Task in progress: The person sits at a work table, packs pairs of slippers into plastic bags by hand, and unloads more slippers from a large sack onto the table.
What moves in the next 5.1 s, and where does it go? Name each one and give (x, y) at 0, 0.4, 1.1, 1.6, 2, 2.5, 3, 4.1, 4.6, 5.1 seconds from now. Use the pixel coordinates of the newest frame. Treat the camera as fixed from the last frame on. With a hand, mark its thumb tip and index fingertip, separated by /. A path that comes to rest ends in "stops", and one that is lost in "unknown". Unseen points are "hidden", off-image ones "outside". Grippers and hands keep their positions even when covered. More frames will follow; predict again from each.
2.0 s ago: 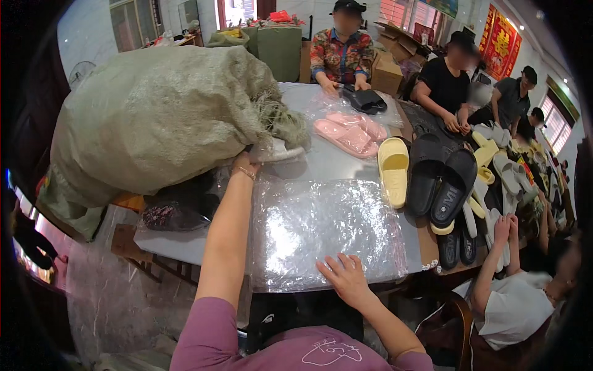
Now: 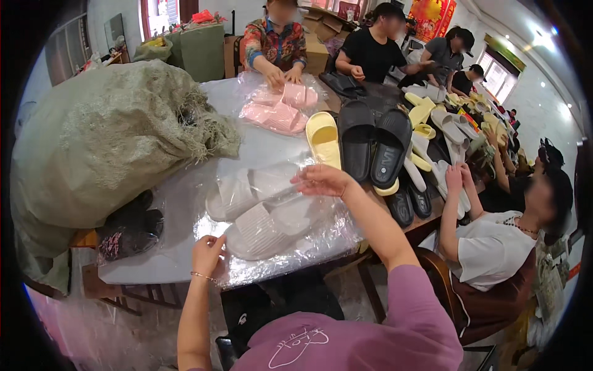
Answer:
pair of white slippers: (264, 210) (260, 214) (394, 176) (262, 229) (297, 209) (286, 194) (296, 209) (279, 213) (295, 204) (330, 183)
clear plastic bag: (273, 213) (266, 216) (271, 220) (264, 225) (271, 224) stops
left hand: (224, 237)/(221, 244) (219, 240)/(218, 245) (203, 232)/(198, 225) (218, 254)/(201, 243) (213, 268)/(203, 252) (230, 213)/(218, 195) (231, 230)/(217, 205) (222, 234)/(222, 222) (219, 212)/(208, 193) (236, 258)/(223, 233)
right hand: (303, 179)/(294, 181) (264, 215)/(255, 207) (404, 177)/(405, 161) (282, 214)/(281, 208) (298, 204)/(302, 197) (289, 191)/(291, 183) (293, 203)/(300, 196) (277, 204)/(285, 197) (286, 204)/(292, 197) (327, 186)/(328, 174)

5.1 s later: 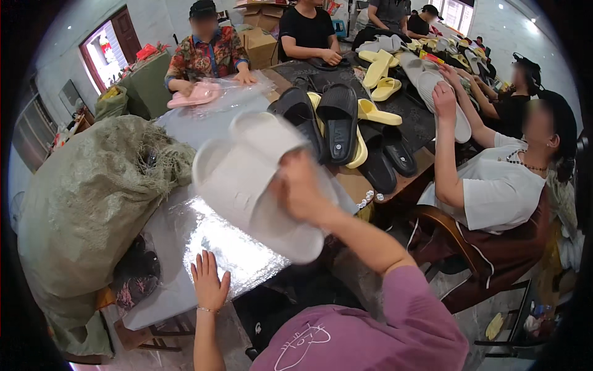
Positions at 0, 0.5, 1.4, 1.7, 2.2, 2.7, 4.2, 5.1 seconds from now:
pair of white slippers: (262, 183) (374, 113) (373, 126) stops
pair of black slippers: (137, 275) (137, 275) (137, 275) (134, 281) (220, 228) (251, 209) (235, 221) (220, 228)
clear plastic bag: (139, 278) (139, 278) (139, 278) (138, 285) (235, 238) (258, 216) (241, 226) (221, 250)
left hand: (227, 275)/(208, 255) (231, 270)/(212, 252) (156, 286)/(142, 272) (152, 289)/(143, 282) (199, 285)/(202, 283) (177, 237)/(198, 238) (188, 248)/(200, 247) (216, 259)/(201, 241)
right hand: (278, 181)/(276, 168) (387, 109)/(396, 110) (263, 247)/(253, 234) (264, 273)/(252, 261) (284, 194)/(261, 195) (280, 226)/(267, 220) (246, 215)/(231, 213) (248, 203)/(250, 194)

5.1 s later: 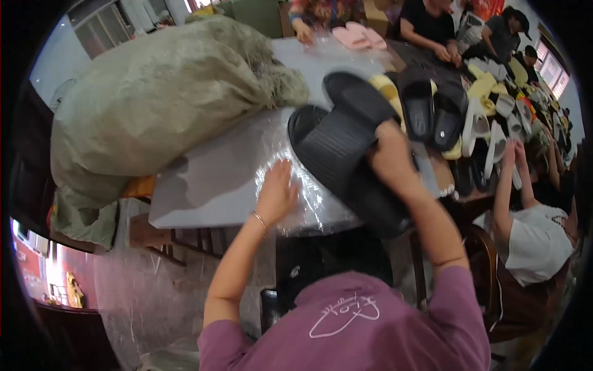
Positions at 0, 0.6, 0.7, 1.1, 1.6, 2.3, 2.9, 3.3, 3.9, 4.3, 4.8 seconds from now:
pair of black slippers: (354, 148) (363, 162) (367, 161) (348, 152) (399, 140) (477, 132) (481, 111) stops
clear plastic bag: (301, 181) (328, 175) (331, 170) stops
large green woven sack: (162, 100) (162, 100) (162, 100) (162, 100) (162, 100) (162, 100) (162, 100) (162, 100) (156, 109) (151, 111) (180, 92)
left hand: (296, 187)/(288, 163) (286, 153)/(277, 133) (279, 152)/(267, 133) (286, 201)/(274, 175) (283, 204)/(271, 177) (279, 209)/(267, 184) (304, 200)/(289, 167) (251, 94)/(258, 68) (169, 112)/(152, 125) (130, 95)/(127, 83) (145, 96)/(130, 89)
right hand: (367, 144)/(372, 136) (362, 155)/(368, 147) (366, 157)/(369, 148) (333, 158)/(339, 151) (376, 164)/(382, 155) (472, 116)/(478, 127) (356, 175)/(360, 148) (341, 182)/(344, 157) (237, 73)/(236, 68) (217, 84)/(231, 73) (200, 109)/(182, 111)

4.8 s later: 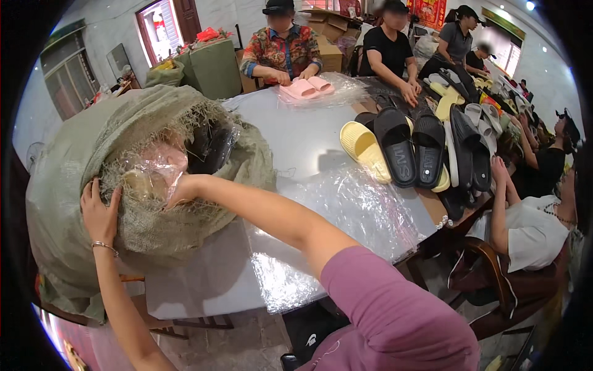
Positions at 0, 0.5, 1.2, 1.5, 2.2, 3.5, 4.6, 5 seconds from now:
large green woven sack: (139, 181) (136, 189) (128, 194) (122, 200) (110, 210) (117, 211) (106, 206) (116, 195)
bagged pair of pink slippers: (165, 160) (162, 170) (157, 178) (172, 171) (233, 118) (264, 126) stops
bagged pair of yellow slippers: (139, 183) (139, 183) (130, 200) (131, 191) (234, 166) stops
bagged pair of yellow slippers: hidden hidden hidden hidden (153, 204) (153, 204) (158, 203) (243, 174)
left hand: (106, 198)/(88, 189) (91, 224)/(86, 197) (107, 234)/(102, 206) (93, 252)/(86, 230) (109, 251)/(106, 230) (114, 251)/(104, 254) (137, 251)/(131, 261) (196, 212)/(176, 207)
right hand: (164, 200)/(146, 205) (138, 215)/(136, 175) (152, 187)/(152, 174) (157, 170)/(163, 171) (277, 147)/(281, 148) (124, 230)/(125, 208) (155, 217)/(158, 193) (224, 174)/(232, 147)

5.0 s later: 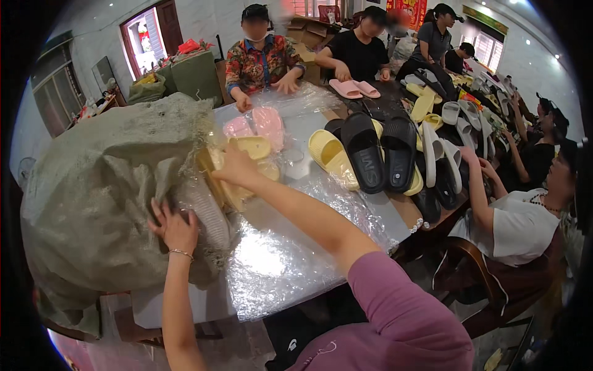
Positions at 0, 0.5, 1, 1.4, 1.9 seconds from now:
large green woven sack: (113, 195) (100, 206) (100, 213) stops
bagged pair of yellow slippers: (225, 178) (231, 163) (225, 147) (244, 175) (311, 238)
bagged pair of white slippers: (204, 215) (204, 215) (192, 206) (196, 216) (196, 216)
left hand: (187, 212)/(169, 207) (102, 214)/(93, 205) (222, 253)/(218, 229) (205, 223)/(240, 219) (239, 258)/(244, 251)
right hand: (213, 176)/(223, 150) (251, 163)/(262, 148) (234, 155)/(243, 133) (296, 193)/(297, 164) (358, 168)/(349, 152)

